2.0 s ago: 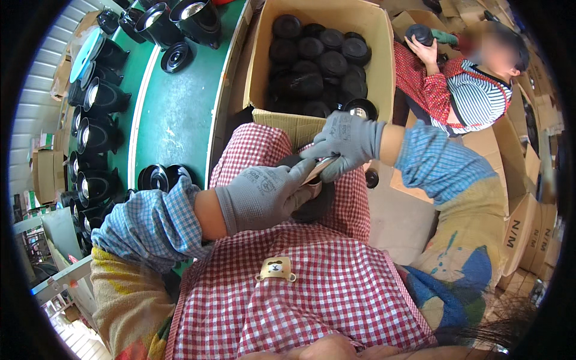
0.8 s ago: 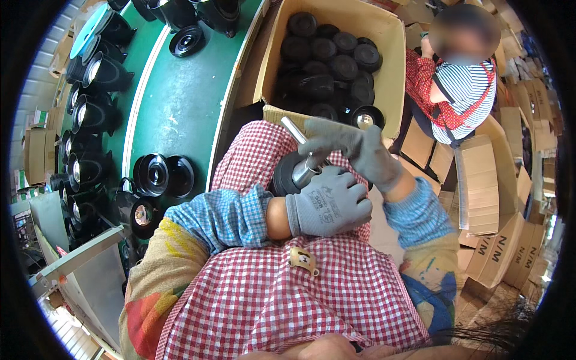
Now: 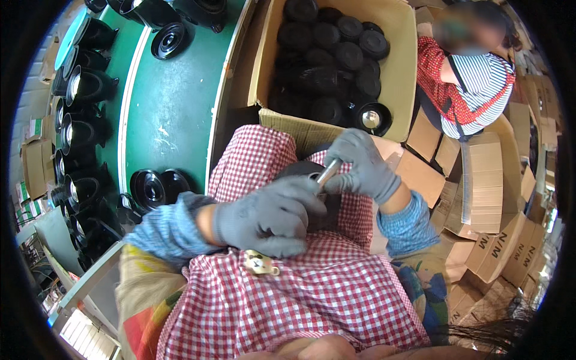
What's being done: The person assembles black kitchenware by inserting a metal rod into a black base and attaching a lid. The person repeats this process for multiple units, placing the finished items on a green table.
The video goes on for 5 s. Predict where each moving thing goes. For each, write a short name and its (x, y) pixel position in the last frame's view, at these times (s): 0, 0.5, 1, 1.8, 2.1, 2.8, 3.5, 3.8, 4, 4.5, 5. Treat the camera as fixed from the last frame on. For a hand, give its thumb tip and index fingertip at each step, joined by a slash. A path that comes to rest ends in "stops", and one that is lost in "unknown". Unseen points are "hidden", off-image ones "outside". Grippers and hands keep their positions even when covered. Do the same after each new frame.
metal T-handle wrench: (326, 175) (320, 190) (310, 189) (162, 112) (138, 129) stops
black thermos jug: (311, 189) (320, 214) (304, 212) (300, 199) (315, 131) (90, 57) (110, 22) stops
black thermos jug: hidden hidden hidden (73, 62) (73, 62) (73, 62) (73, 62) (73, 62) (82, 54) hidden (100, 121)
left hand: (303, 250)/(300, 243) (318, 210)/(309, 177) (284, 187)/(311, 169) (163, 124)/(161, 127) (177, 146)/(155, 105) (82, 80)/(82, 74) (103, 31)/(89, 33) (86, 48)/(63, 56) (91, 48)/(74, 57) unknown
right hand: (324, 196)/(331, 161) (321, 208)/(315, 168) (310, 199)/(318, 168) (315, 215)/(323, 180) (392, 128)/(367, 92) (203, 67)/(211, 49) (215, 82)/(216, 59) (215, 83)/(216, 59) (217, 84)/(217, 60) (217, 81)/(218, 58) (214, 79)/(215, 57)

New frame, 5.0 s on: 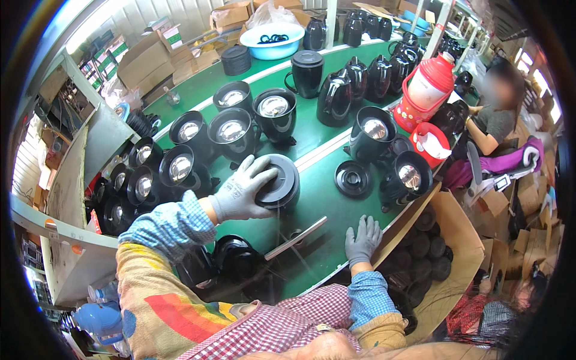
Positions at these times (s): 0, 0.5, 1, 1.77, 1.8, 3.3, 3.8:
metal T-handle wrench: (296, 238) (296, 238) (296, 238) (296, 238) (296, 238) outside outside
black thermos jug: (307, 74) (310, 73) (303, 71) (409, 302) (401, 315) outside outside
left hand: (267, 213)/(274, 172) (302, 75)/(304, 56) (296, 76)/(298, 61) (385, 323)/(396, 309) (382, 341)/(387, 328) outside/(373, 354) outside
right hand: (350, 230)/(364, 216) (347, 237)/(363, 222) (343, 237)/(359, 222) (417, 323)/(434, 298) (409, 332)/(430, 308) outside/(381, 359) outside/(370, 356)

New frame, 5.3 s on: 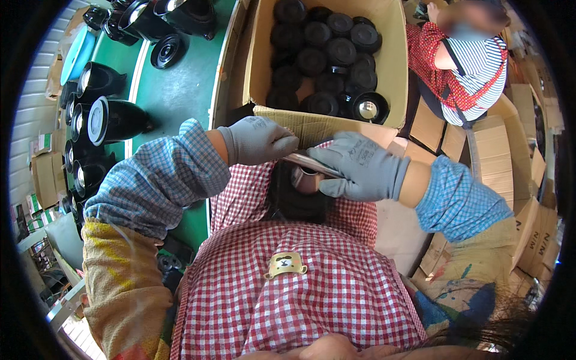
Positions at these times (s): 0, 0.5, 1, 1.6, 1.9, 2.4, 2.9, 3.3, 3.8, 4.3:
metal T-handle wrench: (309, 168) (313, 178) (305, 188) (299, 159) (315, 163) (311, 170) (307, 165) (305, 162) (372, 86) (317, 60)
black thermos jug: (300, 192) (302, 201) (292, 199) (291, 178) (297, 171) (310, 177) (317, 193) (305, 192) (296, 181) (238, 160)
left hand: (293, 148)/(283, 150) (300, 158)/(293, 152) (301, 128)/(303, 110) (365, 221)/(359, 208) (341, 229)/(345, 224) (288, 200)/(298, 157) (306, 191)/(301, 171) (281, 165)/(291, 153) (266, 228)/(272, 223) (230, 196)/(228, 176)
right hand: (318, 188)/(302, 151) (335, 195)/(314, 159) (333, 190)/(297, 134) (283, 128)/(256, 125) (302, 122)/(296, 130) (323, 172)/(333, 142) (316, 179)/(311, 152) (318, 179)/(322, 141) (377, 106)/(374, 108) (324, 77)/(325, 76)

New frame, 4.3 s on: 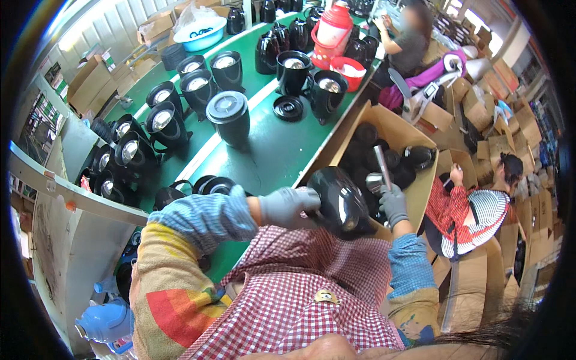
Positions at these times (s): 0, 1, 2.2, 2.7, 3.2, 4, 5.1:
metal T-handle wrench: (381, 173) (279, 172) (279, 165) (411, 223) (411, 269) (367, 261) (362, 266)
black thermos jug: (229, 117) hidden (230, 118) (347, 188) (360, 270) (374, 277) (364, 283)
black thermos jug: (337, 202) (235, 36) (247, 50) (247, 50) hidden hidden hidden
left hand: (311, 225)/(318, 211) (244, 39)/(236, 43) (223, 136)/(229, 107) (319, 203)/(347, 172) (346, 293)/(363, 273) (366, 262)/(378, 245) (366, 268)/(357, 257)
right hand: (381, 185)/(381, 185) (304, 162)/(311, 146) (273, 169)/(290, 151) (412, 232)/(414, 214) (409, 282)/(425, 259) (392, 271)/(384, 250) (374, 280)/(371, 253)

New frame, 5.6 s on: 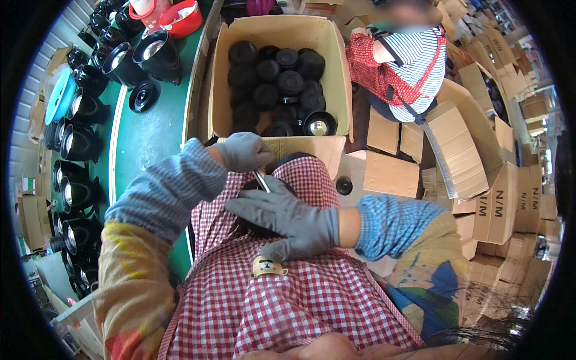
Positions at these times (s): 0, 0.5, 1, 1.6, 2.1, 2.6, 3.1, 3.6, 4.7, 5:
metal T-handle wrench: (263, 182) (250, 147) (268, 172) (264, 181) (270, 179) (292, 136) (312, 139) (165, 122) (147, 145) (147, 145)
black thermos jug: (261, 211) (257, 184) (258, 187) (272, 188) (268, 204) (268, 196) (246, 221) (144, 199) (62, 119) (57, 74)
left hand: (269, 159)/(259, 163) (308, 242)/(322, 222) (320, 234)/(313, 222) (257, 189)/(258, 163) (247, 190)/(265, 173) (236, 129)/(242, 109) (250, 192)/(264, 184) (150, 196)/(152, 191) (76, 140)/(76, 135) (75, 80)/(72, 80)
right hand: (263, 259)/(229, 202) (315, 164)/(260, 149) (256, 151)/(253, 166) (280, 192)/(278, 163) (271, 193)/(289, 174) (321, 153)/(322, 140) (330, 156)/(326, 149) (195, 122)/(200, 118) (180, 116)/(182, 105) (189, 121)/(185, 109)

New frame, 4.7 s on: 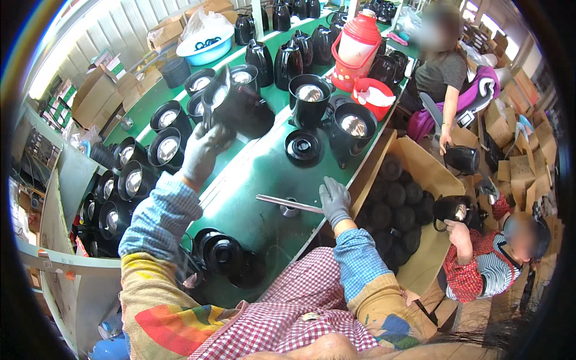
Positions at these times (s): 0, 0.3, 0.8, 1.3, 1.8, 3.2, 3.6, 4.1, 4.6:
black thermos jug: (239, 106) (257, 43) (294, 39) (309, 56) (308, 60) (307, 49) (307, 49) hidden hidden
black thermos jug: (245, 78) (245, 78) (245, 78) (245, 78) (245, 78) (239, 58) (319, 134) (359, 321) (358, 322)
left hand: (221, 127)/(222, 121) (259, 66)/(254, 61) (284, 47)/(282, 45) (302, 57)/(301, 56) (296, 65)/(290, 63) (244, 72)/(248, 59) (291, 179)/(291, 168) (339, 338)/(345, 333) (265, 281)/(260, 273)
right hand: (319, 190)/(324, 179) (321, 198)/(324, 184) (315, 207)/(323, 186) (314, 210)/(324, 187) (314, 211)/(324, 189) (312, 211)/(321, 188) (369, 200)/(367, 188) (376, 318)/(383, 302) (382, 325)/(386, 313)

